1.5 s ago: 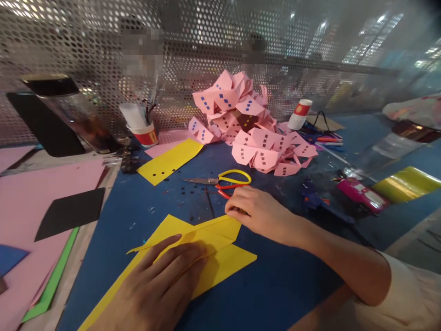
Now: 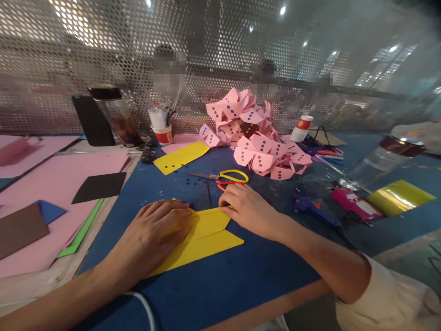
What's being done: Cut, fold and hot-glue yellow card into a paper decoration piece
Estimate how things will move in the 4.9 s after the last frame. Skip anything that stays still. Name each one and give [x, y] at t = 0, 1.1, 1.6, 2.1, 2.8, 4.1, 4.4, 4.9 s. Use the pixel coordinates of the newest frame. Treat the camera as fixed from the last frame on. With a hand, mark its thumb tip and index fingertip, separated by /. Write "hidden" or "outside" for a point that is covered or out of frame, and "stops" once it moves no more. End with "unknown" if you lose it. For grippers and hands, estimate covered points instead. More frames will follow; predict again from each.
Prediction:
small folded yellow card: [202, 223] [201, 227] [187, 208] [180, 201] [172, 190] [149, 164] [151, 168] [160, 175]
scissors with red and yellow handles: [221, 177] [221, 177] [221, 177] [221, 181] [226, 184] [218, 208] [217, 209] [214, 215]
left hand: [184, 227]/[193, 216] [188, 219]/[187, 215] [169, 211]/[167, 213] [161, 206]/[164, 209] [154, 197]/[155, 199] [124, 178]/[130, 182] [130, 183]/[132, 184] [142, 189]/[145, 190]
right hand: [223, 207]/[225, 209] [220, 209]/[219, 214] [240, 171]/[234, 173] [230, 184]/[227, 177] [237, 190]/[239, 183] [218, 224]/[225, 224] [217, 226]/[224, 227] [216, 232]/[224, 233]

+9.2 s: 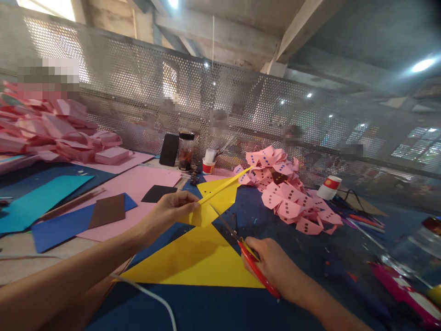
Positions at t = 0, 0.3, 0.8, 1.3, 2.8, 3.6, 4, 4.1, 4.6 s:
small folded yellow card: [215, 197] [215, 198] [214, 197] [214, 198] [213, 199] [211, 197] [211, 199] [214, 202] [221, 225]
scissors with red and yellow handles: [241, 243] [241, 242] [240, 242] [239, 241] [239, 241] [239, 242] [250, 229] [255, 223] [262, 223]
left hand: [205, 205]/[200, 208] [205, 204]/[199, 207] [202, 207]/[198, 207] [201, 208]/[197, 208] [203, 208]/[198, 208] [201, 206]/[197, 205] [203, 207]/[197, 206] [204, 210]/[200, 209] [212, 223]/[208, 226]
right hand: [249, 259]/[254, 265] [248, 258]/[253, 264] [248, 258]/[251, 266] [247, 257]/[252, 263] [245, 257]/[251, 263] [243, 254]/[248, 261] [251, 237]/[257, 240] [256, 232]/[264, 233] [258, 224]/[255, 223]

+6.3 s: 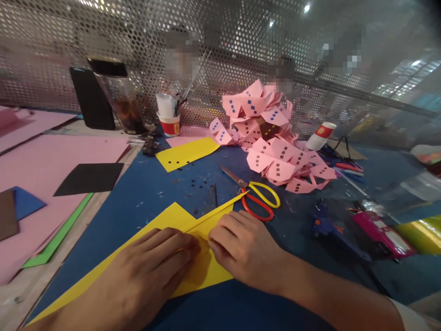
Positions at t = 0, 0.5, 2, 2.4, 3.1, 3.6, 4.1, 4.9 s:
left hand: [189, 258]/[199, 260] [182, 265]/[197, 256] [197, 230]/[202, 235] [196, 228]/[201, 234] [196, 227]/[202, 233] [191, 233]/[202, 234] [186, 255]/[202, 254] [190, 254]/[203, 250]
right hand: [211, 243]/[216, 246] [214, 237]/[214, 243] [213, 240]/[213, 241] [211, 236]/[215, 241] [213, 231]/[218, 237] stops

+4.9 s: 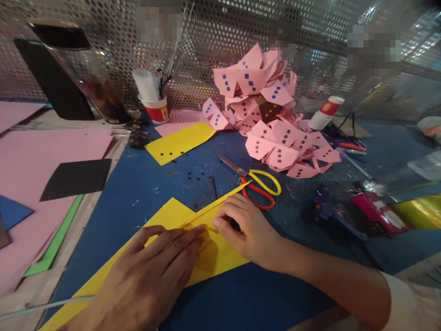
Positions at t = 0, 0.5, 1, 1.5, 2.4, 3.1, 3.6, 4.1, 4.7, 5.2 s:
small folded yellow card: [208, 226] [206, 224] [206, 225] [206, 225] [208, 222] [208, 221] [208, 219] [208, 220] [208, 220] [212, 218]
left hand: [192, 251]/[205, 244] [192, 253]/[206, 243] [192, 254]/[205, 244] [193, 252]/[207, 245] [195, 252]/[211, 241] [197, 251]/[210, 240] [197, 250]/[213, 238] [195, 249]/[211, 239] [197, 248]/[207, 241] [197, 251]/[213, 239]
right hand: [213, 222]/[221, 230] [211, 227]/[222, 233] [212, 226]/[222, 233] [213, 227]/[220, 231] [213, 225]/[219, 231] [213, 226]/[220, 231] [218, 227]/[219, 231] [219, 227]/[219, 232] [221, 234]/[220, 241] [244, 195]/[235, 191]

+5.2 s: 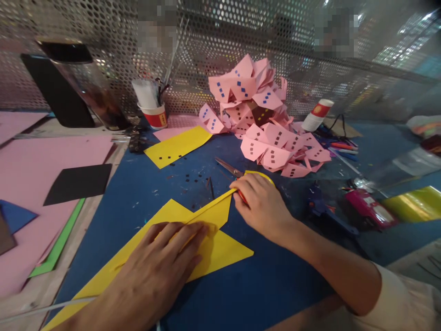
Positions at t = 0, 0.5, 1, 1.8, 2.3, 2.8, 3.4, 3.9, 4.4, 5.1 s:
small folded yellow card: [209, 217] [210, 218] [211, 217] [207, 225] stops
scissors with red and yellow handles: [239, 175] [242, 178] [247, 180] [235, 193] [226, 199] [227, 202] [227, 200] [233, 202] stops
left hand: [195, 248]/[211, 237] [196, 250]/[211, 242] [198, 252]/[211, 246] [197, 251]/[205, 246] [198, 251]/[206, 242] [199, 253]/[206, 244] [199, 253]/[208, 242] [197, 252]/[204, 249] [196, 251]/[211, 238] [196, 251]/[207, 235]
right hand: [239, 194]/[232, 191] [246, 185]/[250, 177] [248, 187]/[254, 176] [221, 201]/[225, 210] [217, 210]/[223, 235] [217, 211]/[222, 231] [217, 207]/[221, 235] [222, 211]/[225, 221] [219, 213]/[223, 224] [220, 211]/[226, 232]

